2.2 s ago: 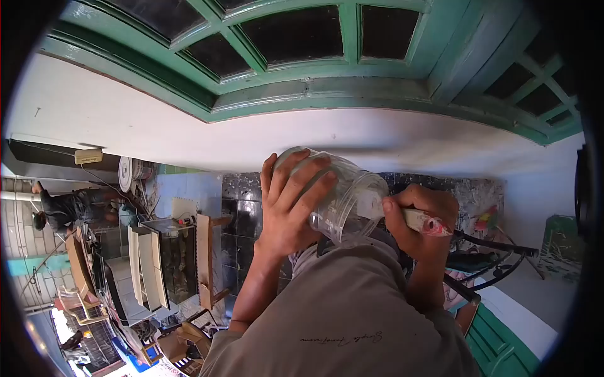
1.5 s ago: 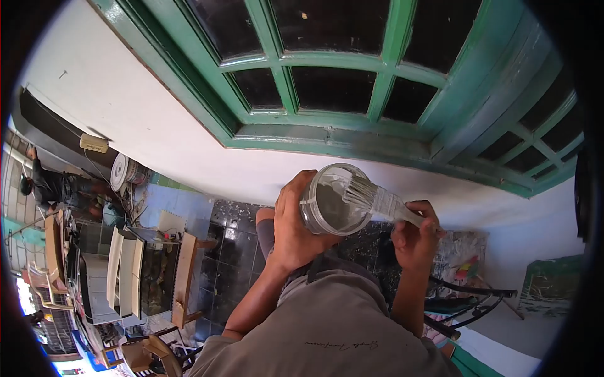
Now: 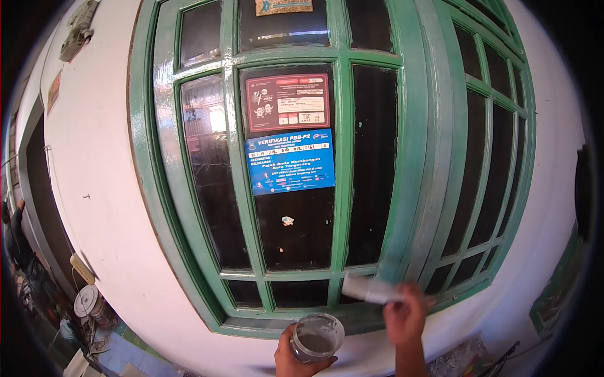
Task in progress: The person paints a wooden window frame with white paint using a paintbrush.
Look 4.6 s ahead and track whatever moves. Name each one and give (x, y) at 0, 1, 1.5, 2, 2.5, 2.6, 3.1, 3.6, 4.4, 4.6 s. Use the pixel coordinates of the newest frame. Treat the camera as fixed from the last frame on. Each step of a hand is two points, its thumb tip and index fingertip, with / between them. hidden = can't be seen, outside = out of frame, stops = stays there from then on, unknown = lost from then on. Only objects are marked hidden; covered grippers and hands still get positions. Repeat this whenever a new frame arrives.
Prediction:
clear plastic paint jar: (316, 337) (305, 349) (299, 353) (295, 357) (298, 359) stops
paintbrush with red-tipped handle: (385, 293) (399, 124) (390, 101) (375, 143) (373, 183) (372, 191) (366, 230) (360, 263) (372, 268) (362, 250)
left hand: (334, 359)/(296, 326) (322, 367)/(282, 338) (319, 372)/(277, 343) (314, 375)/(274, 345) stops
right hand: (410, 286)/(406, 287) (397, 116)/(395, 119) (385, 94)/(384, 93) (369, 140)/(377, 137) (370, 182)/(376, 178) (368, 190)/(374, 187) (362, 233)/(368, 228) (358, 267)/(364, 262) (367, 276)/(374, 265) (360, 255)/(362, 239)

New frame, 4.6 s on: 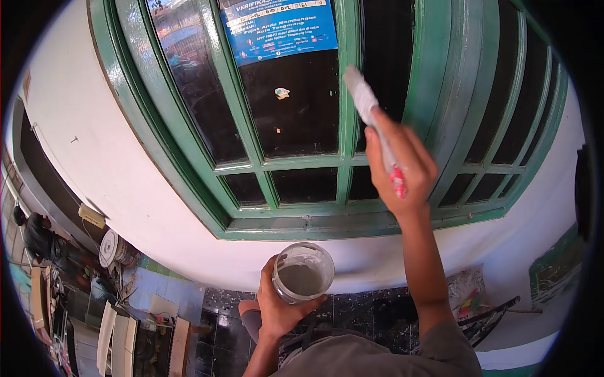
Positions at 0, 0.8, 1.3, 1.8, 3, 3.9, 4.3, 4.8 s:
paintbrush with red-tipped handle: (376, 123) (370, 104) (356, 180) (360, 185) (394, 145) (368, 192) (365, 183) (386, 129)
left hand: (322, 298)/(276, 257) (326, 293)/(279, 251) (321, 289)/(277, 250) (322, 290)/(277, 250) (336, 294)/(294, 251) (329, 297)/(286, 256) (326, 298)/(282, 257) (329, 297)/(286, 253)
right hand: (373, 131)/(375, 106) (365, 109)/(363, 86) (353, 185)/(352, 168) (359, 193)/(357, 175) (395, 150)/(393, 131) (368, 193)/(363, 180) (363, 190)/(362, 173) (382, 129)/(377, 114)

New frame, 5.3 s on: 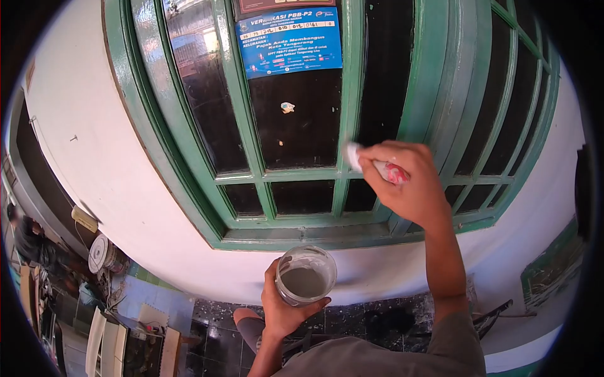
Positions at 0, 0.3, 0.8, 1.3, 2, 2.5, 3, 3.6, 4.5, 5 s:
clear plastic paint jar: (306, 275) (302, 275) (304, 276) (298, 276) (299, 278) (296, 278) stops
paintbrush with red-tipped handle: (372, 164) (390, 69) (382, 131) (386, 8) outside outside outside hidden outside outside
right hand: (365, 162)/(361, 152) (381, 65)/(379, 51) (373, 137)/(373, 130) (379, 15)/(376, 8) outside outside outside unknown

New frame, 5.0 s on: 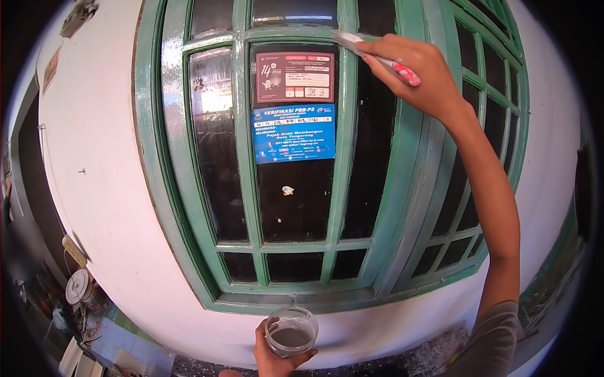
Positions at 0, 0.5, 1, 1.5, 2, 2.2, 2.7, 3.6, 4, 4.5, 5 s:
paintbrush with red-tipped handle: (374, 55) (370, 60) (380, 54) (374, 57) (415, 39) (406, 39) (443, 53) (439, 51) (440, 30) (420, 35) (438, 50)
left hand: (314, 352)/(272, 319) (312, 351)/(269, 319) (310, 351)/(269, 319) (310, 352)/(268, 319) (309, 352)/(268, 319) (311, 352)/(270, 318) (313, 352)/(273, 317) (319, 348)/(280, 312) (315, 348)/(275, 313) (317, 348)/(277, 313) (321, 349)/(283, 312)
right hand: (371, 59)/(364, 48) (364, 64)/(360, 51) (377, 59)/(372, 46) (365, 58)/(363, 44) (411, 39)/(410, 29) (407, 36)/(401, 26) (441, 48)/(436, 42) (440, 58)/(433, 38) (447, 34)/(437, 27) (427, 30)/(426, 36) (440, 44)/(437, 46)

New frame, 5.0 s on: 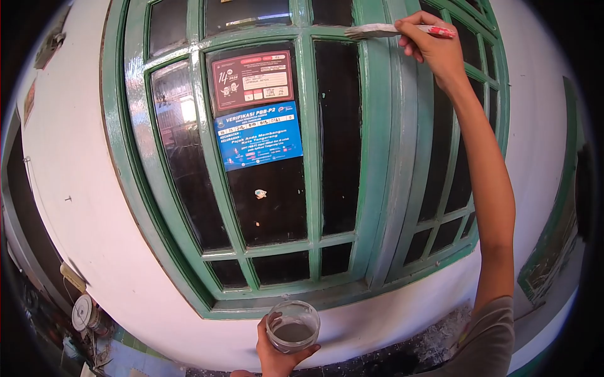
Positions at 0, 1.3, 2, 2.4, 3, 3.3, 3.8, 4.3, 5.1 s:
clear plastic paint jar: (293, 326) (299, 324) (299, 322) (295, 322) (294, 327) (293, 329) (294, 327) (299, 329) (324, 331)
paintbrush with red-tipped handle: (398, 30) (402, 23) (379, 10) (377, 19) (374, 21) (368, 24) (396, 28) (386, 35) (390, 313)
right hand: (399, 23)/(398, 26) (399, 15)/(402, 24) (378, 6)/(383, 17) (376, 15)/(386, 20) (377, 16)/(387, 25) (362, 17)/(367, 28) (393, 21)/(396, 31) (391, 31)/(396, 36) (413, 314)/(407, 313)

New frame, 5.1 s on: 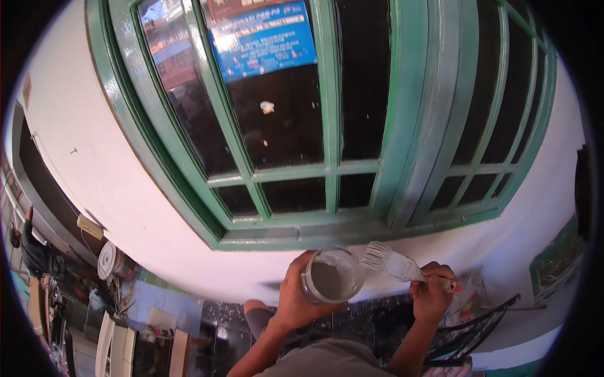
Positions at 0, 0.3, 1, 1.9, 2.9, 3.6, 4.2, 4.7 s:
clear plastic paint jar: (331, 276) (336, 279) (340, 284) (344, 285) (329, 272) (338, 274) (335, 280) (339, 281)
paintbrush with red-tipped handle: (408, 269) (398, 283) (382, 295) (384, 297) (379, 281) (390, 287) (383, 283) (385, 282)
left hand: (344, 301)/(311, 252) (343, 299)/(317, 253) (331, 301)/(335, 265) (339, 300)/(331, 263) (338, 293)/(311, 254) (347, 296)/(320, 253) (343, 302)/(314, 260) (344, 305)/(320, 263)
right hand: (433, 276)/(426, 272) (424, 281)/(413, 276) (384, 286)/(388, 290) (391, 295)/(386, 287) (397, 290)/(393, 254) (392, 288)/(399, 285) (394, 281)/(393, 276) (398, 279)/(392, 278)

